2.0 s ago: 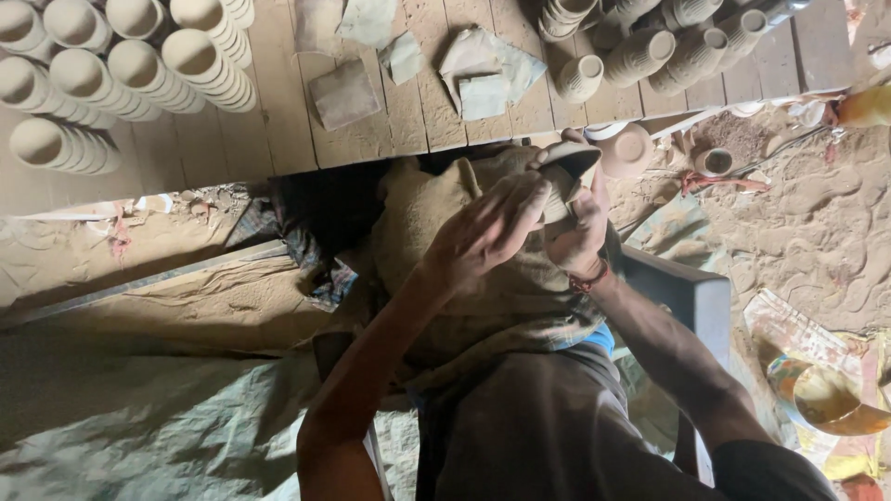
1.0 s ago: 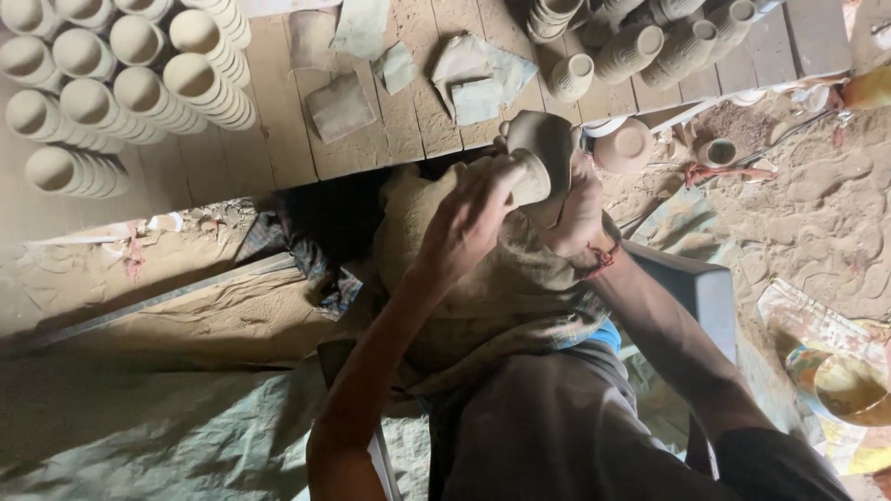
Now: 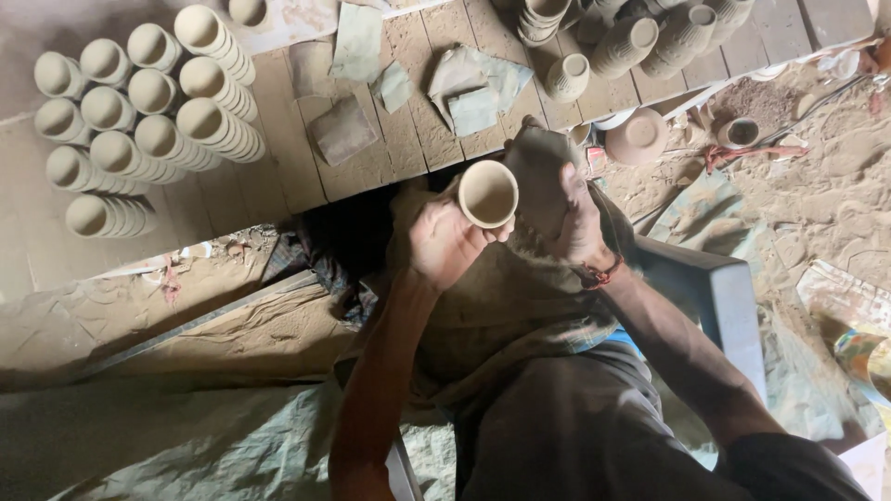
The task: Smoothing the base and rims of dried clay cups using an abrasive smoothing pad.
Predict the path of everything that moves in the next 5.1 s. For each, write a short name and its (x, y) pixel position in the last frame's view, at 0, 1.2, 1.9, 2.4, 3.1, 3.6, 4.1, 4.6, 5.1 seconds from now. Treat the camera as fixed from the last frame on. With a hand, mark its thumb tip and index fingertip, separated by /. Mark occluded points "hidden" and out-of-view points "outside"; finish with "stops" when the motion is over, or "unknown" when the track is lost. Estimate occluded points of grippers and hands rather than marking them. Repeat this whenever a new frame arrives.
small ribbed clay cup with handle: (487, 193) (478, 198) (481, 215) (462, 217) hidden hidden hidden (443, 202) (431, 193)
grey oval abrasive pad: (537, 174) (531, 188) (488, 182) (452, 185) (451, 187) (433, 183) (436, 168) (489, 177) (470, 181)
left hand: (445, 198)/(490, 177) (441, 183)/(486, 189) (455, 183)/(487, 187) (437, 183)/(469, 173) (428, 212)/(419, 184) (403, 213)/(392, 175) (404, 195)/(423, 183) (404, 173)/(426, 178) (392, 184)/(412, 170)
right hand: (571, 166)/(535, 155) (561, 199)/(530, 163) (484, 201)/(475, 132) (449, 204)/(431, 146) (424, 236)/(397, 184) (408, 231)/(382, 179) (437, 191)/(413, 148) (517, 149)/(497, 147) (485, 239)/(481, 169)

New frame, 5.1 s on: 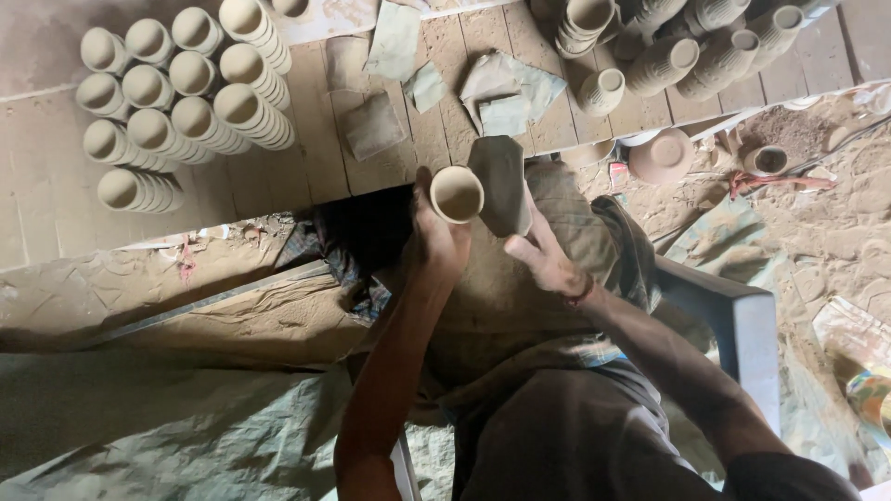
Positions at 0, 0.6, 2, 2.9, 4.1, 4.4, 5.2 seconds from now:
small ribbed clay cup with handle: (457, 195) (455, 201) (431, 176) hidden (437, 196) (426, 191) (455, 197)
grey oval abrasive pad: (498, 185) (522, 173) (474, 173) (438, 177) (469, 189) (449, 195) (458, 149)
left hand: (419, 184)/(439, 172) (411, 182)/(452, 174) (407, 163)/(430, 142) (435, 236)/(414, 172) (413, 165)/(443, 162) (411, 160)/(448, 167) (425, 167)/(450, 167)
right hand: (510, 243)/(510, 174) (529, 206)/(530, 149) (466, 245)/(442, 176) (433, 248)/(418, 177) (452, 252)/(445, 190) (435, 262)/(423, 203) (449, 211)/(446, 138)

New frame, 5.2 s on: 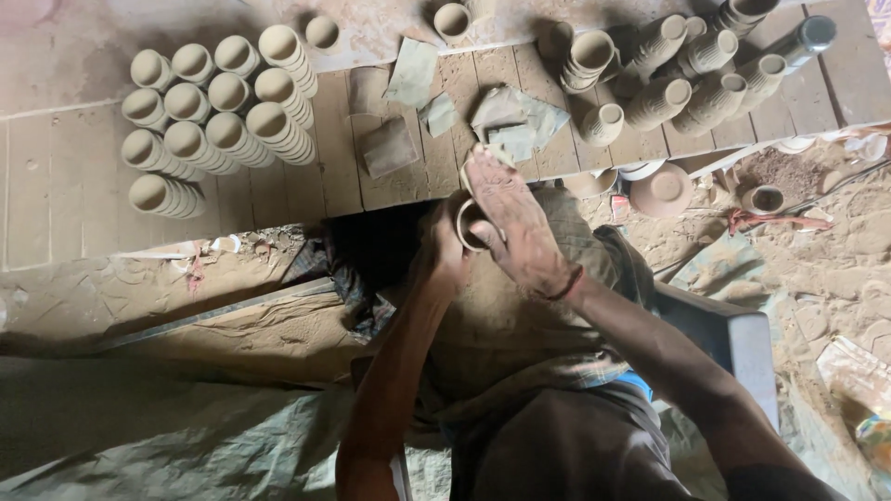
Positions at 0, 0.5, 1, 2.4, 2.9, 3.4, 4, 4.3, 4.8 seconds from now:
small ribbed clay cup with handle: (473, 224) (471, 226) (468, 228) (459, 214) (467, 229) (475, 229) (485, 217) (434, 196) (475, 188)
grey oval abrasive pad: (480, 175) (470, 176) (514, 205) (484, 226) (491, 200) (492, 183) (498, 208) (501, 215) (505, 219)
left hand: (446, 195)/(470, 196) (445, 212)/(452, 184) (434, 196)/(473, 195) (430, 192)/(465, 189) (434, 204)/(454, 198) (446, 203)/(456, 199) (491, 196)/(480, 194) (408, 167)/(442, 165) (441, 183)/(460, 157)
right hand: (469, 232)/(469, 165) (454, 244)/(445, 175) (504, 248)/(505, 198) (472, 277)/(467, 233) (477, 246)/(481, 184) (507, 199)/(488, 167) (522, 191)/(488, 188) (529, 197)/(499, 190) (529, 207)/(505, 203)

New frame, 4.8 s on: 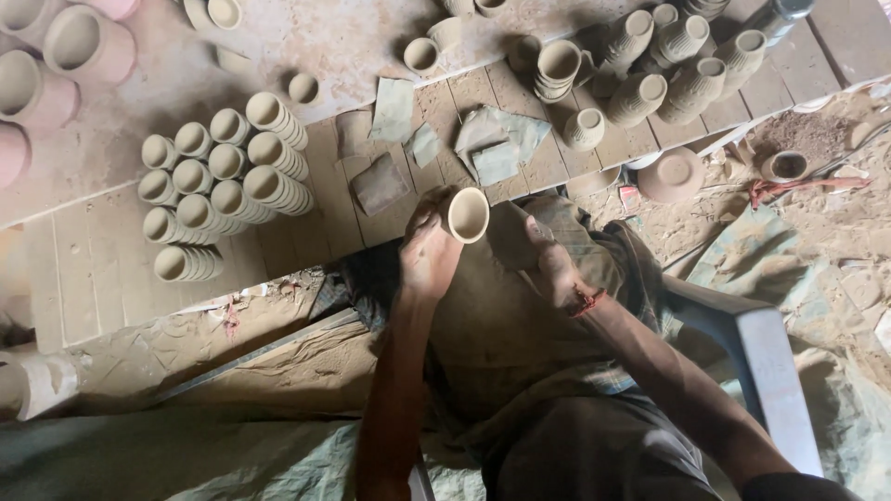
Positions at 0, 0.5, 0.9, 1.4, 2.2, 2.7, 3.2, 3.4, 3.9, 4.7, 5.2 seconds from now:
small ribbed clay cup with handle: (466, 216) (461, 211) (455, 209) (446, 218) (460, 222) (487, 229) (496, 232) (495, 238) (468, 226) (460, 228) (446, 227)
grey oval abrasive pad: (511, 234) (510, 237) (509, 239) (510, 240) (512, 227) (510, 217) (509, 198) (510, 189) (511, 231) (519, 189) (477, 242)
left hand: (432, 216)/(447, 189) (433, 229)/(440, 200) (423, 217)/(449, 183) (412, 221)/(451, 188) (432, 216)/(469, 207) (467, 219)/(490, 214) (486, 226)/(491, 208) (473, 227)/(502, 218) (436, 217)/(476, 208) (433, 214)/(463, 202) (433, 219)/(436, 205)
right hand: (531, 219)/(509, 217) (528, 223)/(506, 223) (530, 225)/(509, 227) (530, 229)/(514, 232) (528, 247)/(518, 205) (523, 235)/(506, 194) (534, 216)/(506, 185) (547, 197)/(522, 188) (527, 267)/(511, 211) (519, 228)/(509, 186) (483, 292)/(452, 276)

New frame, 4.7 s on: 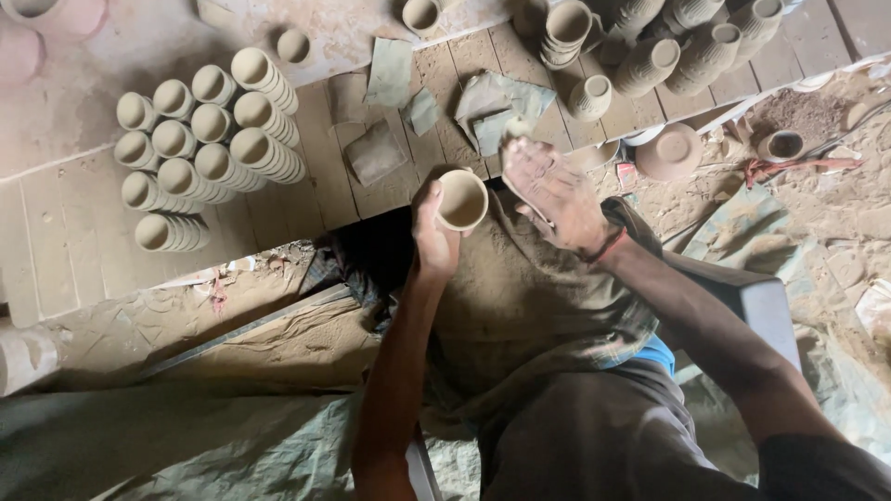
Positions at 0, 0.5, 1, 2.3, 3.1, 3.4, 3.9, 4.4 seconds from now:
small ribbed clay cup with handle: (458, 200) (441, 199) (434, 178) (404, 179) (404, 175) (408, 179) (411, 180) (427, 189)
grey oval abrasive pad: (522, 160) (474, 215) (529, 196) (426, 141) stops
small pale green sandpaper scrap: (422, 111) (422, 111) (422, 111) (422, 111) (422, 111) (417, 112) (414, 94) (469, 155)
left hand: (430, 184)/(462, 172) (428, 190)/(431, 176) (435, 168)/(437, 158) (375, 173)/(399, 165) (376, 167)/(404, 164) (382, 169)/(411, 167) (383, 171)/(414, 169) (428, 171)/(432, 156)
right hand: (520, 201)/(511, 156) (480, 268)/(448, 251) (555, 207)/(535, 181) (432, 136)/(445, 106) (412, 112)/(409, 89) (415, 124)/(407, 99) (411, 96)/(408, 88) (470, 170)/(467, 143)

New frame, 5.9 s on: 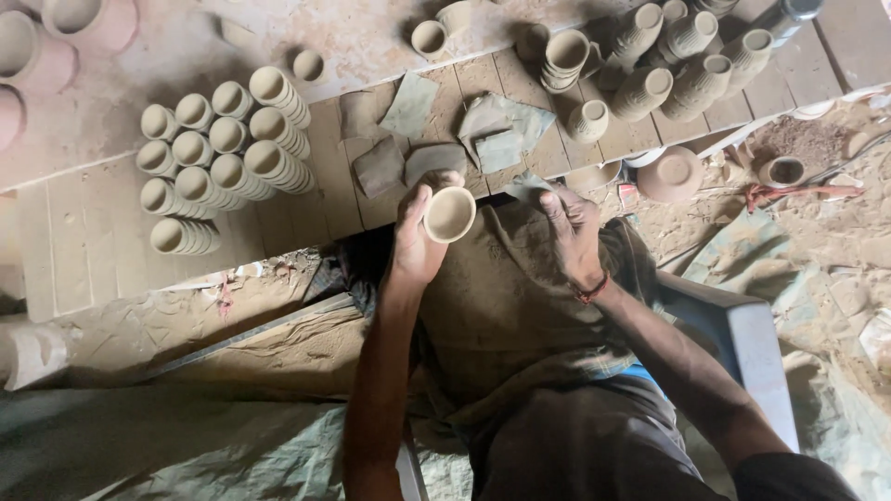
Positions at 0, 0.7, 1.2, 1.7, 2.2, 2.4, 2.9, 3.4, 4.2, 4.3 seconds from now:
small pale green sandpaper scrap: (530, 188) (502, 206) (481, 219) (474, 229) (467, 238) (464, 241) (467, 225) (471, 227) (479, 232) (480, 233)
left hand: (420, 187)/(445, 181) (429, 194)/(454, 202) (427, 193)/(448, 200) (428, 194)/(451, 200) (427, 199)/(452, 202) (425, 199)/(452, 200) (420, 192)/(443, 194) (418, 201)/(445, 206) (425, 202)/(447, 197) (428, 207)/(442, 195)
right hand: (544, 195)/(534, 189) (472, 253)/(448, 244) (505, 220)/(483, 210) (469, 250)/(455, 236) (470, 253)/(465, 248) (463, 250)/(457, 250) (499, 232)/(489, 235) (470, 248)/(445, 239) (484, 248)/(463, 237) (478, 234)/(470, 241)

